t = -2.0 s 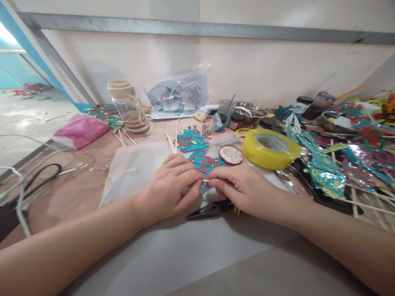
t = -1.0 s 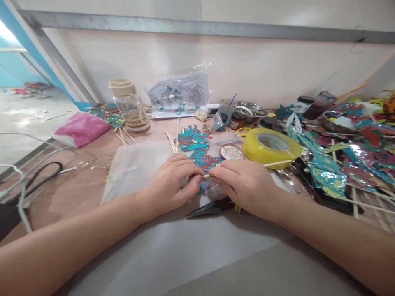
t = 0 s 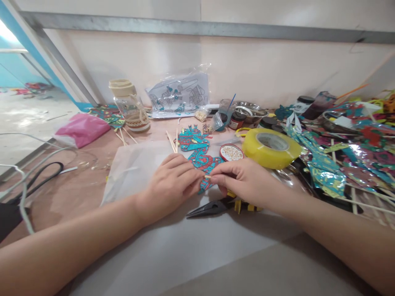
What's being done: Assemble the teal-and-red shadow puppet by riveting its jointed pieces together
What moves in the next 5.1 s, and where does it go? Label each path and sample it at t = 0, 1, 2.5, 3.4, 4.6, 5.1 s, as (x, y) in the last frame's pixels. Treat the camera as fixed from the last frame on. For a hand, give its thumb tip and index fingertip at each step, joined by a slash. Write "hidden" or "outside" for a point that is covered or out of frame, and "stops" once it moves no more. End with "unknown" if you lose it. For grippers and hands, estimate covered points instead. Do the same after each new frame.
thin bamboo stick: (248, 181) (246, 176) (246, 181) (245, 173) (248, 172) (246, 185)
left hand: (202, 178)/(202, 180) (199, 177)/(199, 184) (201, 177)/(203, 177) (200, 172)/(204, 175) (197, 182)/(196, 185) (202, 186)/(200, 189)
right hand: (211, 179)/(213, 190) (219, 180)/(213, 181) (212, 178)/(212, 187) (212, 174)/(208, 177) (215, 181)/(211, 182) (212, 182)/(211, 189)

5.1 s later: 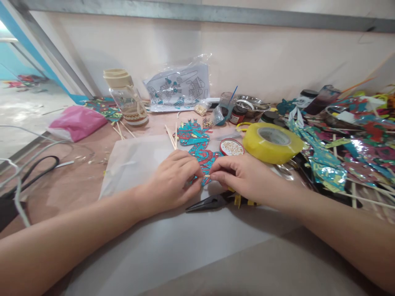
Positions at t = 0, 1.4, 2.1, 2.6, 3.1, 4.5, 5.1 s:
thin bamboo stick: (247, 179) (250, 183) (252, 174) hidden hidden (148, 145) (142, 150)
left hand: (201, 180)/(200, 184) (203, 182)/(201, 186) (200, 180)/(198, 185) (219, 188)/(240, 180) (142, 144)/(177, 139) (179, 143)/(187, 147) (182, 146)/(198, 153)
right hand: (212, 176)/(211, 183) (212, 184)/(215, 187) (218, 177)/(224, 188) (210, 188)/(216, 209) (220, 154)/(219, 156) (209, 166)/(209, 172) (207, 169)/(207, 173)

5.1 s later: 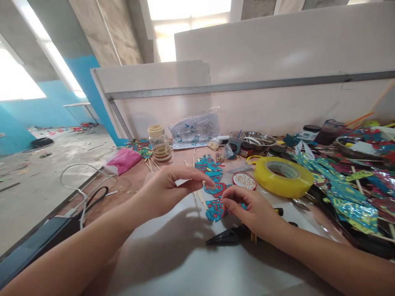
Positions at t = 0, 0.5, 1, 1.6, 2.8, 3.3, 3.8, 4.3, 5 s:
thin bamboo stick: (179, 186) (180, 187) (193, 199) (193, 201) (189, 202) (187, 204) (175, 202) (184, 200) (189, 201)
left hand: (203, 183)/(214, 188) (208, 188)/(219, 187) (211, 204)/(221, 204) (215, 206)/(221, 206) (217, 206)/(219, 205) (217, 206)/(218, 208) (216, 212)/(217, 211) (214, 207)/(218, 205) (217, 205)/(218, 203)
right hand: (222, 200)/(222, 204) (226, 198)/(224, 202) (229, 204)/(225, 204) (227, 208)/(225, 209) (227, 199)/(225, 203) (228, 208)/(227, 210) (222, 211)/(225, 213) (223, 204)/(225, 211) (228, 206)/(227, 206)

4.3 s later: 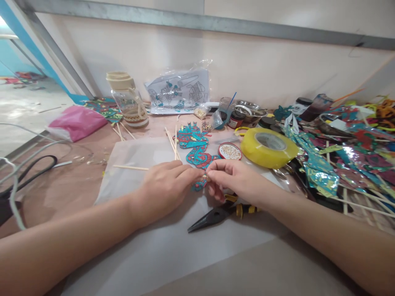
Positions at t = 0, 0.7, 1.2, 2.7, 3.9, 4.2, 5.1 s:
thin bamboo stick: (159, 171) (165, 173) (160, 176) (162, 176) (166, 175) stops
right hand: (206, 176)/(209, 182) (212, 177)/(211, 178) (212, 183)/(211, 185) (211, 181)/(211, 184) (211, 178)/(210, 179) (210, 176)/(209, 179) (209, 175)/(209, 178)

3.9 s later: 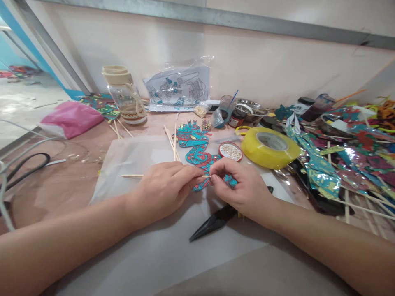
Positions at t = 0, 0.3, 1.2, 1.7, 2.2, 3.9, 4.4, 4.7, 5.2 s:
yellow-and-black needle-nose pliers: (225, 215) (225, 215) (225, 215) (225, 215) (225, 215) (225, 215) (225, 215) (225, 215) (231, 197)

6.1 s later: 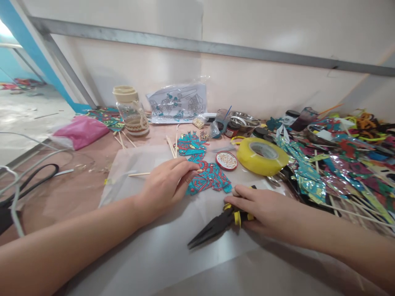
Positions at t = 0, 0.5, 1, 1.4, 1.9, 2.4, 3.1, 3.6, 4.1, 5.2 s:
thin bamboo stick: (165, 173) (166, 176) (167, 178) (168, 180) (168, 185) (160, 184) (161, 185) (161, 184) (163, 185) (167, 175)
yellow-and-black needle-nose pliers: (228, 217) (250, 182) (241, 178) (240, 177) (238, 177) (248, 197) (259, 224) (259, 224) (259, 224) (261, 192)
yellow tape roll: (262, 155) (262, 155) (262, 155) (262, 155) (262, 155) (262, 155) (255, 150) (267, 107) (261, 121) (273, 122)
left hand: (193, 174)/(198, 172) (196, 178)/(197, 176) (192, 182)/(204, 176) (192, 183)/(203, 178) (194, 186)/(206, 180) (194, 182)/(201, 175) (197, 182)/(204, 179) (196, 183)/(202, 180) (198, 184)/(204, 179) (193, 178)/(199, 175)
right hand: (241, 217)/(224, 205) (252, 186)/(238, 166) (239, 182)/(235, 168) (238, 180)/(236, 167) (239, 179)/(235, 167) (258, 199)/(254, 188) (245, 164)/(256, 160) (256, 121)/(267, 116) (255, 129)/(262, 122) (265, 209)/(255, 194)

